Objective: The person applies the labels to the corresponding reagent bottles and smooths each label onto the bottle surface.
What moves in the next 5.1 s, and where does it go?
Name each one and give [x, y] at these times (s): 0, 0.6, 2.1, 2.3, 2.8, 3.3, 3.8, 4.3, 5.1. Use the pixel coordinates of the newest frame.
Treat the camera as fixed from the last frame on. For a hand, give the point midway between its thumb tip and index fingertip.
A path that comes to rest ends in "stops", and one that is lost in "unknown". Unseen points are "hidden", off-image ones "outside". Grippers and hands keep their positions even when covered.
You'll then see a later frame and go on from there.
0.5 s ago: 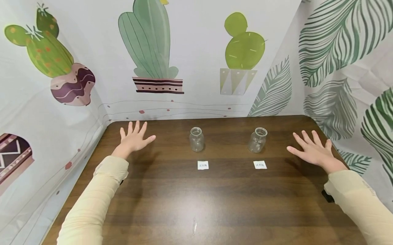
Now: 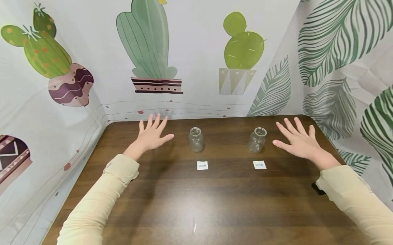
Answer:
white label with writing: [202, 165] [202, 165] [202, 165] [202, 165] [202, 165] [203, 165] [202, 163] [202, 155] [202, 153]
left hand: [170, 125] [185, 137] [197, 163] [197, 164] [199, 166] [199, 166] [198, 161] [199, 154] [198, 152]
right hand: [278, 132] [244, 140] [209, 160] [207, 162] [206, 165] [207, 165] [208, 164] [209, 157] [210, 152]

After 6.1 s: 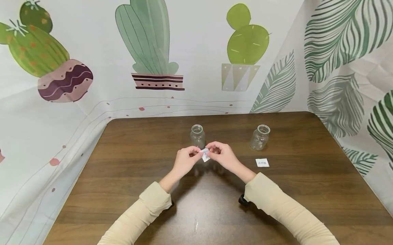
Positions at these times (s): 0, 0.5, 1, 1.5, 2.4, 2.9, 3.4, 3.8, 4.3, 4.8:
white label with writing: [205, 154] [205, 155] [207, 159] [207, 161] [208, 163] [209, 164] [209, 164] [209, 167] [206, 161] [204, 156]
left hand: [202, 154] [202, 154] [204, 158] [204, 160] [195, 161] [191, 163] [193, 158] [207, 162] [204, 158] [200, 154]
right hand: [208, 152] [208, 152] [210, 155] [210, 158] [211, 160] [213, 161] [213, 162] [211, 163] [209, 157] [207, 156]

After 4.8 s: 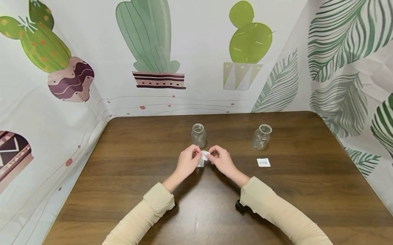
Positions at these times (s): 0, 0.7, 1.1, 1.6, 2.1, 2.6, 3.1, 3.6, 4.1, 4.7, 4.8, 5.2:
small clear glass bottle: [198, 136] [198, 136] [198, 136] [198, 136] [198, 136] [198, 136] [198, 136] [198, 136] [197, 131] [195, 115] stops
white label with writing: [205, 155] [201, 150] [199, 145] [199, 144] [199, 143] [198, 144] [196, 143] [196, 145] [197, 147] [199, 138] [199, 134] [197, 126]
left hand: [201, 154] [197, 151] [195, 146] [195, 144] [194, 144] [195, 143] [193, 144] [193, 146] [195, 149] [194, 139] [194, 135] [193, 124]
right hand: [208, 155] [205, 148] [204, 144] [204, 143] [204, 144] [205, 140] [201, 145] [200, 146] [199, 150] [203, 138] [203, 135] [202, 128]

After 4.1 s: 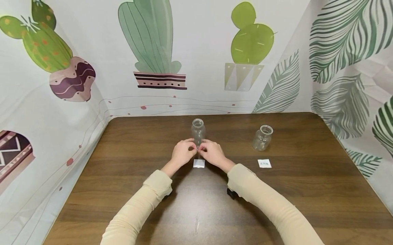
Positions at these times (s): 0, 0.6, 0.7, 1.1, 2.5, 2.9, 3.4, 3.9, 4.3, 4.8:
small clear glass bottle: [198, 131] [197, 115] [197, 115] [197, 115] [199, 120] [203, 130] [204, 140] stops
white label with writing: [198, 148] [200, 138] [200, 135] [198, 127] [210, 141] [209, 145] [209, 152] [208, 151] [204, 152] [204, 148]
left hand: [196, 149] [195, 139] [195, 135] [194, 124] [198, 115] [202, 125] [203, 135] [206, 149] [202, 151] [200, 148]
right hand: [200, 150] [204, 139] [204, 136] [203, 129] [214, 140] [213, 144] [211, 153] [211, 153] [209, 154] [209, 148]

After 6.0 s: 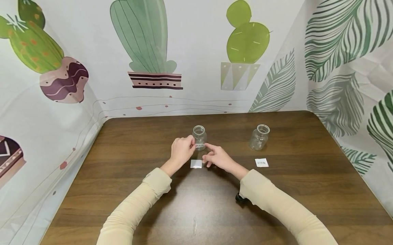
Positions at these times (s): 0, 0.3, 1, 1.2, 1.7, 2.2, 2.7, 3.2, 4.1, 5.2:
left hand: [194, 145] [196, 146] [196, 143] [194, 142] [194, 138] [197, 139] [196, 140] [196, 141] [198, 142] [188, 137]
right hand: [205, 150] [207, 144] [200, 136] [201, 136] [200, 138] [201, 139] [204, 140] [204, 139] [204, 140] [204, 135]

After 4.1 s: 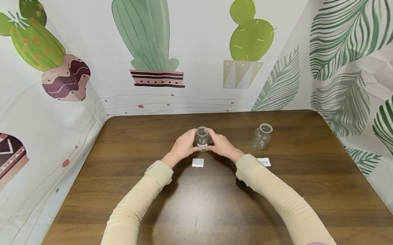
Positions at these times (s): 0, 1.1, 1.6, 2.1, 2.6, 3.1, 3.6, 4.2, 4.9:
white label with writing: [264, 162] [264, 162] [264, 162] [264, 162] [264, 162] [265, 162] [265, 162] [266, 161] [265, 153]
left hand: [200, 140] [190, 135] [204, 126] [242, 141] [258, 157] [261, 162] [261, 163] [261, 160] [260, 151]
right hand: [206, 139] [206, 134] [245, 134] [269, 150] [269, 159] [270, 161] [270, 162] [270, 162] [271, 155]

